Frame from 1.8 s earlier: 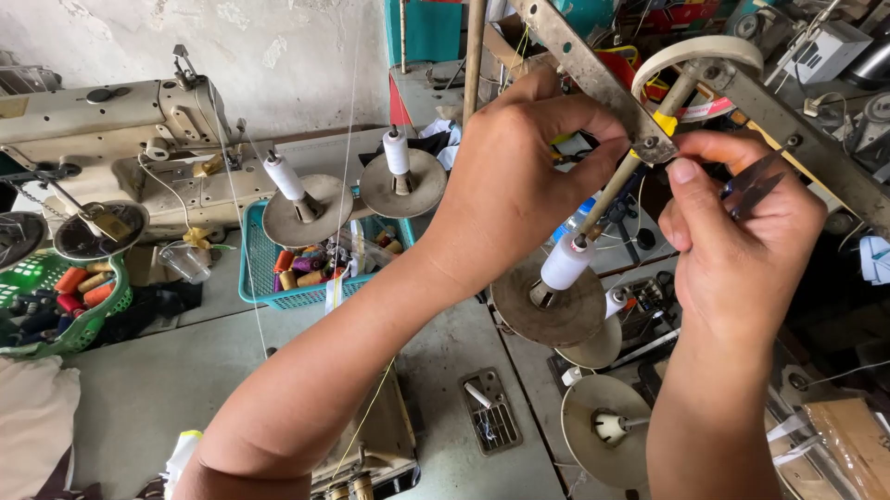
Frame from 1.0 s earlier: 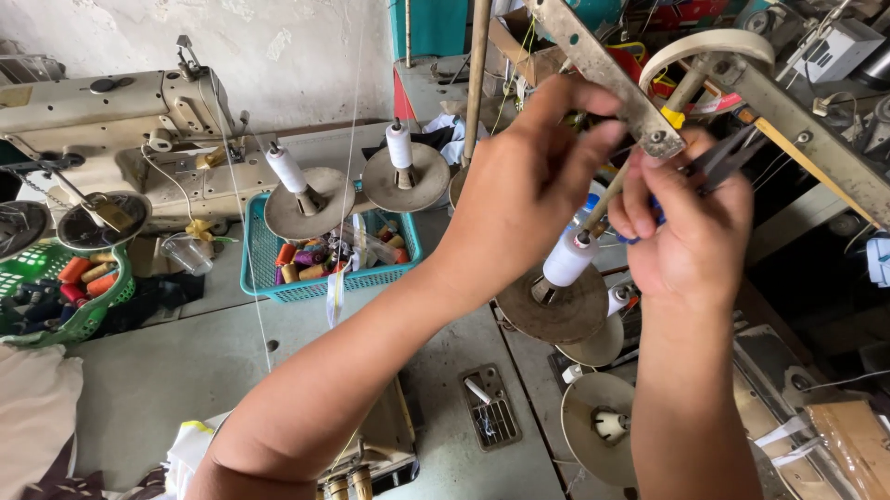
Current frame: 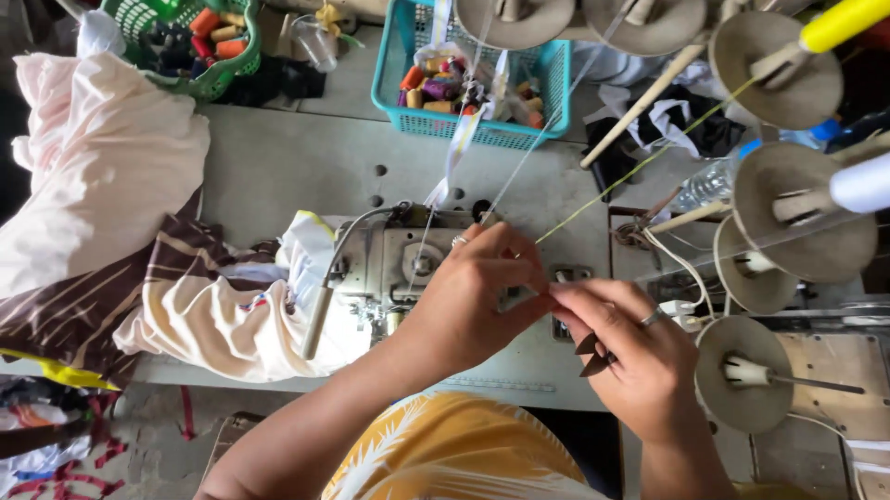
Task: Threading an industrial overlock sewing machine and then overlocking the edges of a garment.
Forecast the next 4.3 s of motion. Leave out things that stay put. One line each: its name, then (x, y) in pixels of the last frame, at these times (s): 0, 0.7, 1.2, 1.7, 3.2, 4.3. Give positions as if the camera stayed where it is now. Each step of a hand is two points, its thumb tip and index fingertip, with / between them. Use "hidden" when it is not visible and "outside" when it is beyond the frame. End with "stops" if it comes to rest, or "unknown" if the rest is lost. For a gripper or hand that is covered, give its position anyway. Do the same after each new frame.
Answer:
blue-handled thread snips: (598, 353) (505, 333) (496, 297) (489, 293) (485, 295) (524, 357)
white sewing thread: (667, 271) (495, 307) (508, 248) (503, 245) (502, 245) (530, 238)
left hand: (554, 300)/(545, 297) (391, 412)/(392, 412) (320, 418)/(319, 420) (342, 396)/(344, 395) (347, 396)/(349, 393) (366, 393)/(366, 395)
right hand: (558, 305)/(557, 287) (489, 314)/(480, 306) (517, 285)/(484, 276) (504, 275)/(480, 275) (493, 287)/(474, 281) (506, 346)/(533, 334)

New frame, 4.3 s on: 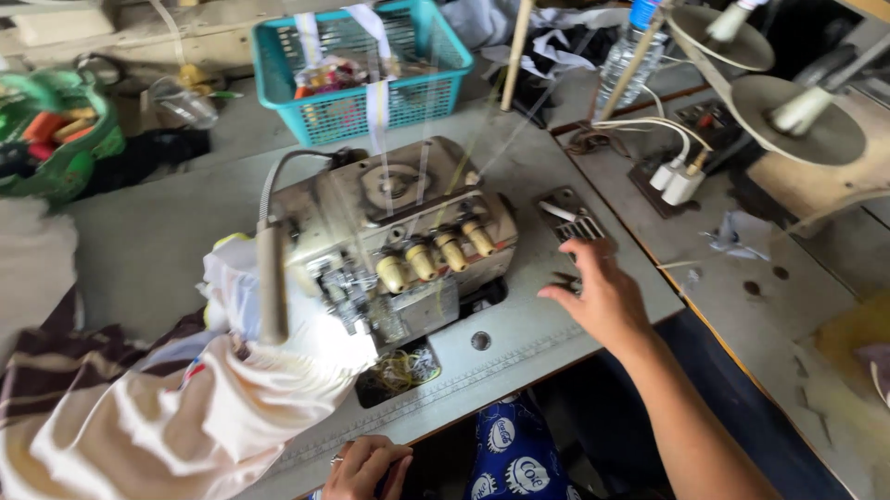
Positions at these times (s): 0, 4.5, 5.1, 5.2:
curved metal tweezers: hidden (516, 62) (582, 307) (556, 257)
left hand: (408, 453)/(408, 456) (425, 398)/(410, 378) (415, 405)/(406, 400) (414, 407)/(406, 398)
right hand: (545, 289)/(567, 253) (551, 73)/(537, 64) (585, 301)/(558, 291) (565, 277)/(541, 261)

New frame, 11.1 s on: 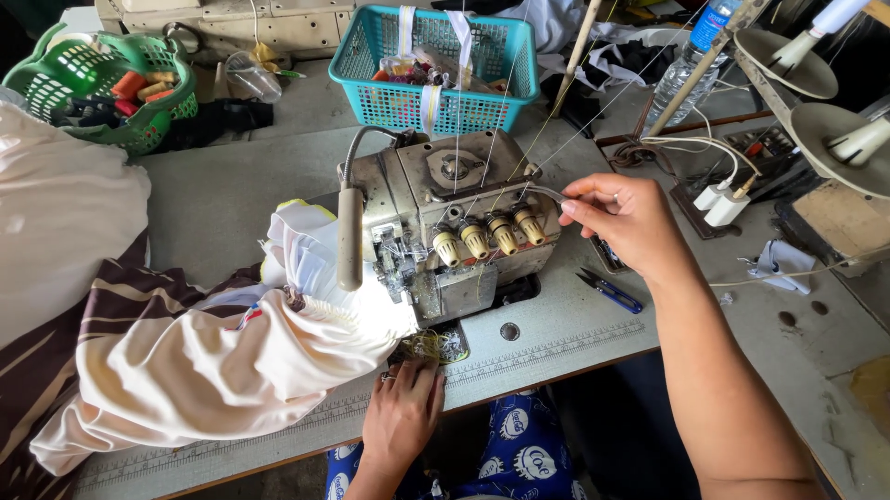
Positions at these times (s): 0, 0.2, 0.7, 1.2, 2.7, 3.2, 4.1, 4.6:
left hand: (441, 378)/(435, 364) (441, 378)/(435, 364) (442, 378)/(435, 366) (442, 378)/(436, 363) (441, 379)/(434, 366) (442, 378)/(435, 366) (450, 392)/(447, 368) (524, 193)/(529, 177)

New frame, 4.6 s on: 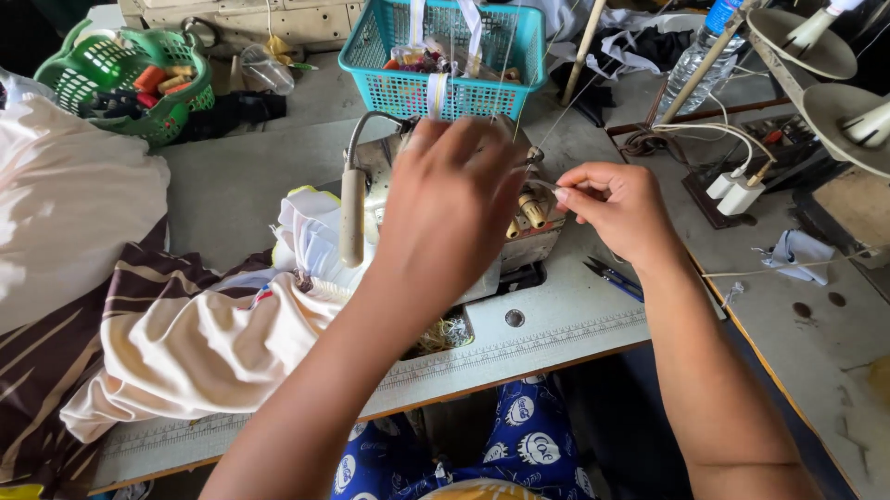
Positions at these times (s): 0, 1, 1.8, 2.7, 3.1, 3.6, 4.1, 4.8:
left hand: (518, 172)/(521, 155) (505, 132)/(530, 119) (512, 135)/(527, 127) (513, 137)/(528, 130) (526, 146)/(535, 125) (490, 223)/(502, 205) (487, 219)/(497, 211) (482, 222)/(492, 215)

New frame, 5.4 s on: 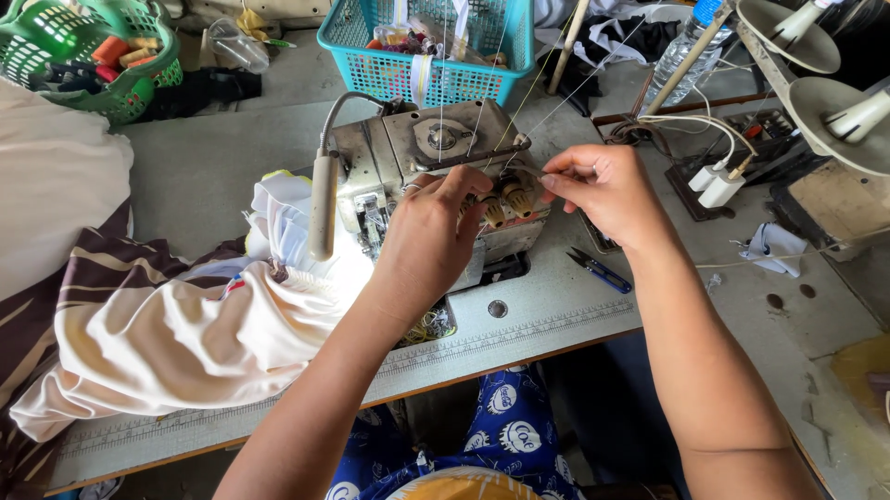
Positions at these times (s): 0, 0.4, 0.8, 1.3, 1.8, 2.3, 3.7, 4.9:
curved metal tweezers: (540, 174) (537, 174) (539, 181) (538, 182) (546, 190) (555, 188) (550, 228) (540, 238)
white sewing thread: (544, 119) (544, 120) (544, 120) (543, 121) (545, 119) (540, 118) (506, 208) (489, 237)
left hand: (480, 209)/(486, 185) (491, 207)/(503, 186) (493, 204)/(507, 179) (483, 198)/(510, 165) (491, 196)/(509, 167) (488, 199)/(513, 176) (496, 274)/(489, 271) (470, 300)/(467, 283)
right hand: (543, 183)/(539, 174) (542, 182)/(537, 175) (539, 189)/(533, 183) (541, 189)/(534, 186) (546, 197)/(539, 193) (564, 196)/(554, 191) (533, 224)/(532, 220) (526, 233)/(526, 231)

